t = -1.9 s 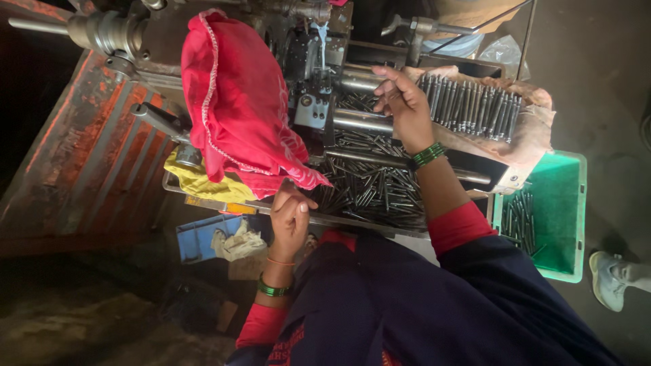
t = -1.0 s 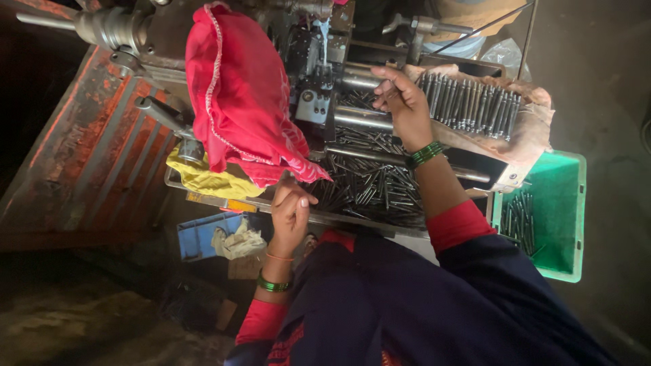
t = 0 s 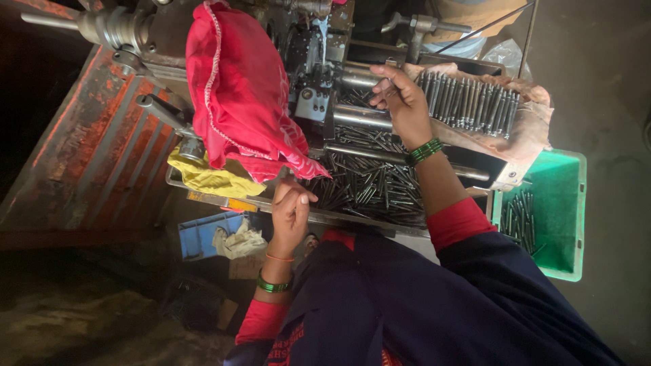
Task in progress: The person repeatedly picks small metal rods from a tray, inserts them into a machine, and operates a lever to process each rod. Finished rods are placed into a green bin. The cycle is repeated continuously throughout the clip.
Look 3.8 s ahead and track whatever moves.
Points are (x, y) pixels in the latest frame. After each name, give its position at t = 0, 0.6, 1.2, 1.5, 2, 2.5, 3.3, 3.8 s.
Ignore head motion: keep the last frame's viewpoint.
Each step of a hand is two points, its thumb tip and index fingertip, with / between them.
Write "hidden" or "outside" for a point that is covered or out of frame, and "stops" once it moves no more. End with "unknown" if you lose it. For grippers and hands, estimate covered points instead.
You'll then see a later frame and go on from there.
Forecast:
small steel rod: (391, 83) (378, 89) (374, 90) (373, 90) (369, 86) (321, 64) hidden hidden
left hand: (305, 193)/(312, 198) (299, 192)/(305, 196) (295, 190)/(302, 196) (293, 190)/(300, 197) (291, 193)/(297, 199) (289, 198)/(292, 204) (288, 196)/(288, 202) (293, 191)/(293, 196)
right hand: (385, 88)/(375, 70) (374, 92)/(364, 75) (371, 94)/(360, 76) (369, 94)/(359, 76) (356, 84)/(353, 76) (312, 59)/(318, 72) (309, 62)/(307, 56) (310, 58)/(321, 68)

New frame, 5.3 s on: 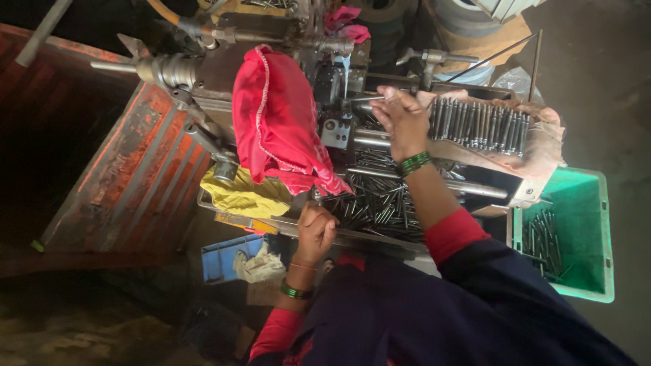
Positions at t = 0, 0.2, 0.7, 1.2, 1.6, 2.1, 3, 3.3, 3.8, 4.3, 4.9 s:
small steel rod: (367, 99) (359, 96) (357, 95) (352, 94) hidden hidden hidden hidden hidden hidden hidden
small steel rod: (524, 135) (524, 135) (524, 135) (524, 135) (524, 135) (524, 135) hidden hidden hidden (609, 115) (552, 133)
left hand: (334, 220)/(334, 223) (335, 219)/(335, 222) (331, 219)/(331, 223) (329, 218)/(329, 221) (330, 214)/(329, 218) (330, 210)/(330, 214) (346, 200)/(351, 208) (360, 199)/(363, 207) (379, 196)/(380, 202) (366, 195)/(368, 202) (345, 198)/(349, 206)
right hand: (390, 92)/(383, 91) (382, 94)/(373, 92) (380, 93)/(372, 90) (367, 96)/(360, 87) (362, 93)/(349, 77) (380, 112)/(379, 100) (540, 105)/(554, 103) (549, 108)/(570, 104) (564, 110)/(589, 104) (559, 146)/(576, 106) (538, 132)/(557, 115)

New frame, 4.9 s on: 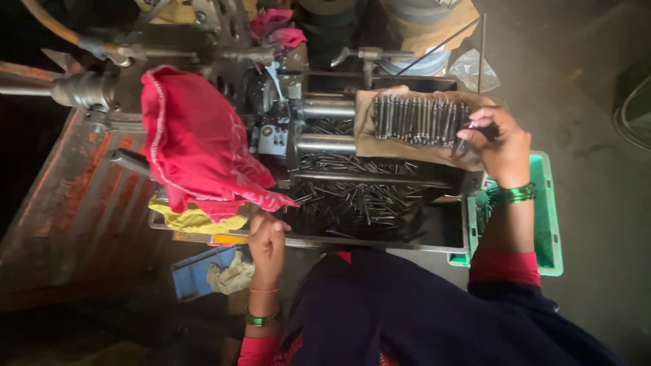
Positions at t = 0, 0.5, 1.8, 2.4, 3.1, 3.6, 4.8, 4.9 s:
small steel rod: (464, 139) (375, 111) (310, 124) (314, 123) (312, 125) (312, 125) (315, 124) (318, 123)
metal machine lever: (132, 163) (132, 163) (132, 163) (122, 162) stops
left hand: (278, 221)/(285, 228) (269, 227)/(273, 234) (39, 206)/(32, 192) (120, 145)/(128, 155) (118, 148)/(128, 160) (117, 149)/(128, 161) (121, 151)/(125, 160) (124, 151)/(128, 159)
right hand: (459, 133)/(474, 115) (376, 98)/(371, 96) (302, 122)/(299, 117) (301, 119)/(298, 113) (300, 121)/(297, 115) (301, 123)/(296, 117) (302, 127)/(300, 120) (305, 126)/(303, 119)

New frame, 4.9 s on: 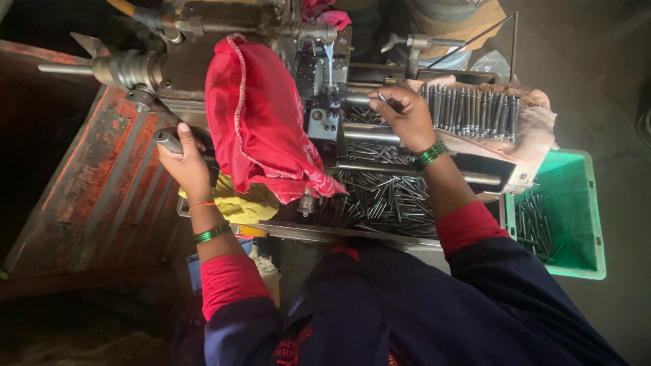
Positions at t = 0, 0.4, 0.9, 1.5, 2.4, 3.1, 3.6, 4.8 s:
small steel rod: (389, 101) (386, 100) (386, 99) (384, 98) (381, 100) (340, 81) hidden (348, 86)
right hand: (373, 105)/(371, 97) (372, 102)/(369, 96) (372, 101)/(369, 96) (371, 100)/(368, 94) (369, 99)/(369, 97) (328, 82)/(336, 91) (324, 85)/(327, 79) (371, 74)/(362, 75)

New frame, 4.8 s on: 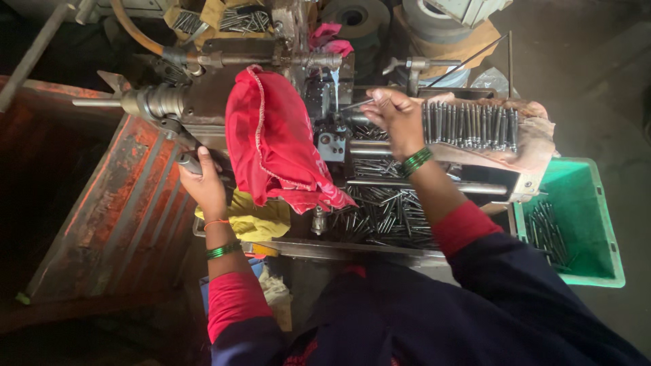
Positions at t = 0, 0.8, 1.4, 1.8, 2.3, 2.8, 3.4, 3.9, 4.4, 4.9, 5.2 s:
right hand: (378, 93)/(370, 94) (353, 108)/(343, 94) (358, 124)/(343, 101) (360, 127)/(344, 106) (361, 129)/(345, 107) (358, 132)/(345, 108) (360, 133)/(347, 109) (360, 134)/(346, 110) (361, 134)/(347, 110) (358, 135)/(349, 112) (370, 151)/(364, 140)

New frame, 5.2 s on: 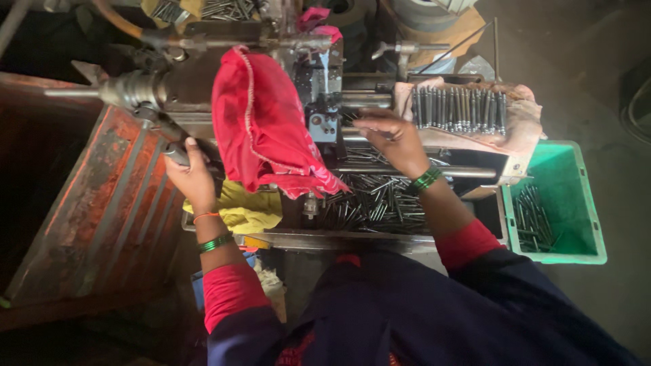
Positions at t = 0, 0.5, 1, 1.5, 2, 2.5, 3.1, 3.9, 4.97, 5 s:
small steel rod: (505, 114) (505, 114) (505, 114) (505, 114) (518, 106) (523, 104) (506, 105) hidden (463, 193) (464, 193)
left hand: (189, 140)/(190, 149) (189, 138)/(187, 146) (188, 138)/(187, 146) (195, 135)/(193, 142) (195, 131)/(194, 121) (206, 123)/(202, 108) (202, 130)/(197, 127) (208, 140)/(203, 125) (218, 142)/(214, 130) (218, 142)/(214, 130)
right hand: (364, 133)/(358, 122) (477, 90)/(484, 80) (498, 90)/(506, 90) (501, 111)/(503, 86) (512, 125)/(511, 84) (517, 122)/(536, 88) (505, 102)/(522, 98) (493, 180)/(490, 175) (468, 195)/(460, 193) (469, 195)/(461, 192)

